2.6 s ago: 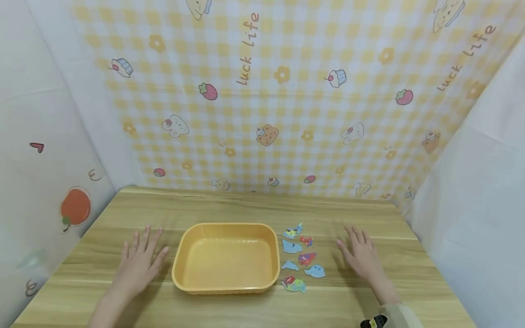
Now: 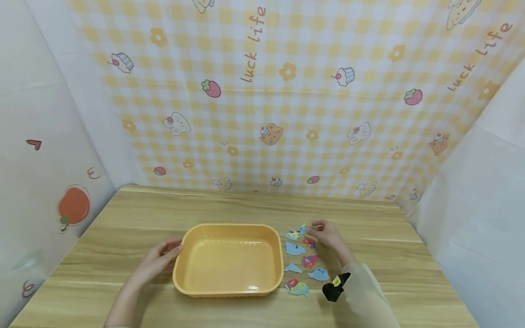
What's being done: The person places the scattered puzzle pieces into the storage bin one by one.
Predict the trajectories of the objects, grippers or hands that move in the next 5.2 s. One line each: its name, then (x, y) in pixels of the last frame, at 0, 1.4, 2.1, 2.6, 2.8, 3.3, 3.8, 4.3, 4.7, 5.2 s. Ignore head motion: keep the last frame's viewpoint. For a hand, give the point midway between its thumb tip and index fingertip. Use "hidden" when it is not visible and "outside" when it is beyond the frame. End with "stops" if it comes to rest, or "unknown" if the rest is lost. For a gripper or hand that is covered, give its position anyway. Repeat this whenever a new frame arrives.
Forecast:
blue and yellow puzzle piece: (296, 234) (293, 236) (292, 236) (293, 235) (293, 236) (293, 235) (294, 236) (294, 227) (288, 221) (271, 219)
right hand: (308, 230) (298, 231) (292, 233) (294, 230) (292, 231) (290, 231) (296, 225) (296, 220) (288, 212) (272, 211)

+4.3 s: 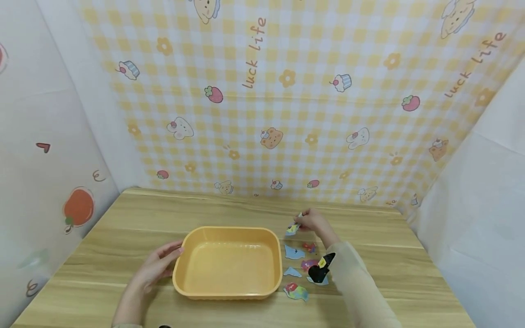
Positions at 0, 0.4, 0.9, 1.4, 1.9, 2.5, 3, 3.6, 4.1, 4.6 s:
blue and yellow puzzle piece: (293, 229) (287, 222) (270, 220) (249, 230) (238, 235) (219, 244) (211, 248) (211, 251) stops
right hand: (295, 222) (287, 214) (271, 212) (249, 223) (238, 229) (221, 239) (214, 245) (209, 246) (213, 246) (217, 245)

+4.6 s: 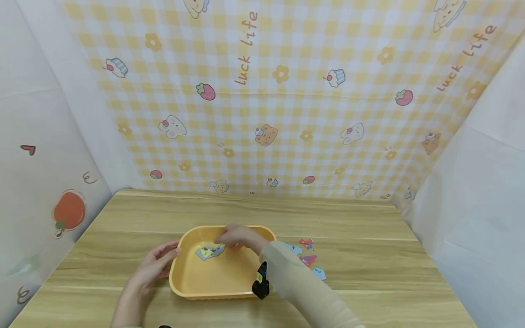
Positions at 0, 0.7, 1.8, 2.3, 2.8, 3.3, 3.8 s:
right hand: (213, 244) (228, 235) (260, 222) (269, 224) (280, 228) (296, 233) (304, 244)

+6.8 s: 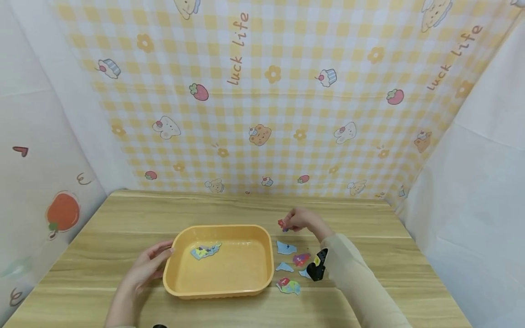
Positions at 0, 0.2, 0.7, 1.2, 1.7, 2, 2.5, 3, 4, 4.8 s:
small red puzzle piece: (283, 224) (280, 223) (272, 222) (262, 223) (252, 227) (245, 233) (232, 242) (231, 244) (228, 249) (228, 250)
right hand: (282, 228) (278, 227) (271, 224) (260, 225) (249, 229) (243, 235) (235, 242) unknown

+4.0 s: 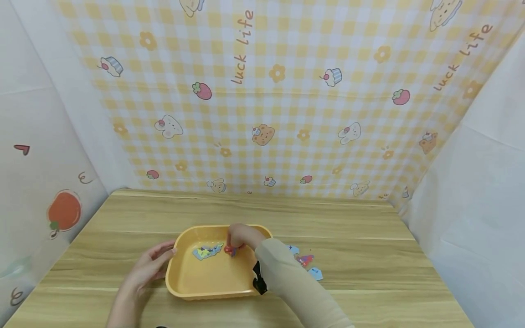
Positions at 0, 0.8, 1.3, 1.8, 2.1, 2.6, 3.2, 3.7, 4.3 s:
right hand: (229, 249) (227, 246) (235, 238) (242, 230) (248, 226) (261, 226) (275, 234) (282, 247) (282, 253)

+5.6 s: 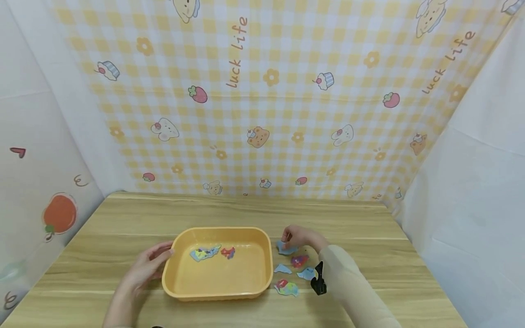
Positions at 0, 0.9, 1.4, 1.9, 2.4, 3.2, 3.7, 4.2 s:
large light blue puzzle piece: (286, 248) (285, 242) (282, 236) (279, 231) (276, 229) (270, 228) (260, 231) (251, 238)
right hand: (281, 248) (280, 242) (277, 236) (274, 231) (270, 228) (264, 228) (257, 230) (249, 236)

